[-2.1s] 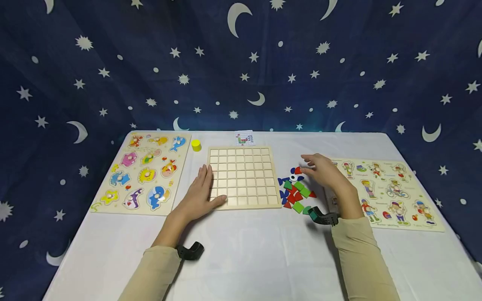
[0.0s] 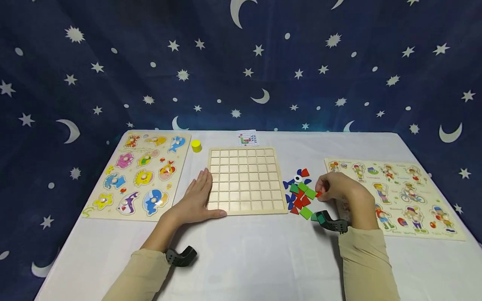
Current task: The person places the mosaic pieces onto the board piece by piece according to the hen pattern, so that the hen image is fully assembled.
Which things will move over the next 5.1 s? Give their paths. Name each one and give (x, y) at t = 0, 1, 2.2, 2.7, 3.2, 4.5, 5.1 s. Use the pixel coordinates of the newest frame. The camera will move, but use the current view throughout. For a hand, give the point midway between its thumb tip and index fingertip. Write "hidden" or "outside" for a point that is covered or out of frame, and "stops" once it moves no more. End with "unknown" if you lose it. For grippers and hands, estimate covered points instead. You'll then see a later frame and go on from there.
red triangle mosaic piece: (319, 195) (315, 194) (222, 171) (216, 169) stops
right hand: (321, 199) (318, 199) (224, 170) (219, 167) (216, 170) (240, 153) (296, 155)

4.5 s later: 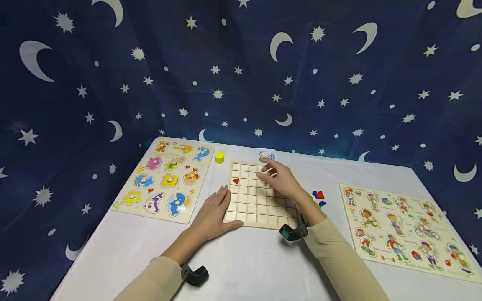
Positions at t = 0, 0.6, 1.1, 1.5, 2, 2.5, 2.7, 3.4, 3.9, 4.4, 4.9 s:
right hand: (260, 167) (314, 176) (319, 192) (319, 197) (320, 198) (321, 199) (321, 201) (322, 199) stops

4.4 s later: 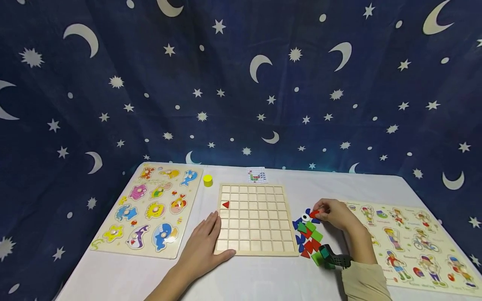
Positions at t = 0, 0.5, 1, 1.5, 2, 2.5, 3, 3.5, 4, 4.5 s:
red quarter-circle mosaic piece: (314, 213) (314, 214) (306, 206) (258, 197) (237, 197) stops
right hand: (318, 216) (318, 216) (309, 206) (262, 196) (239, 196) stops

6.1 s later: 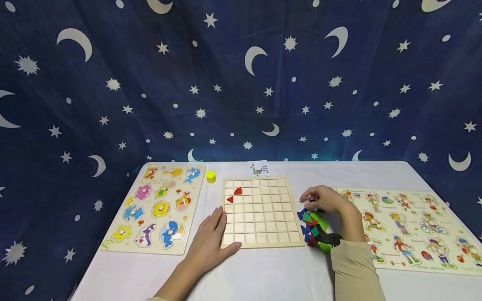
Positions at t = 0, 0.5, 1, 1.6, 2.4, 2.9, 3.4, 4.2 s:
white eye mosaic piece with black dot: hidden (309, 205) (305, 201) (304, 201) (298, 189) (267, 191) (251, 196) (238, 198)
right hand: (305, 205) (307, 209) (306, 205) (306, 204) (298, 191) (271, 189) (254, 194) (242, 197)

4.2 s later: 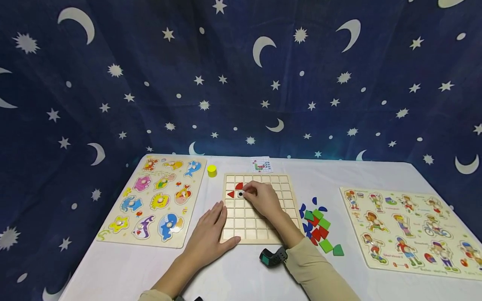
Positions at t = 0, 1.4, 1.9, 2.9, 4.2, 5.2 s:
light green square mosaic piece: (318, 215) (318, 215) (318, 215) (318, 215) (317, 213) (314, 206)
right hand: (244, 193) (240, 195) (240, 195) (246, 188) (320, 215) (316, 207)

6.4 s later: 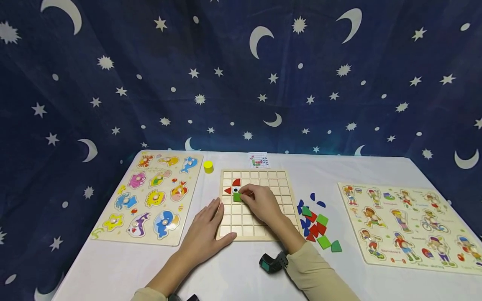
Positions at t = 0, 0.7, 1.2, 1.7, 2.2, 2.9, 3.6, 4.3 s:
right hand: (240, 195) (238, 198) (238, 197) (239, 197) (240, 198) (240, 186) (237, 185) (313, 202)

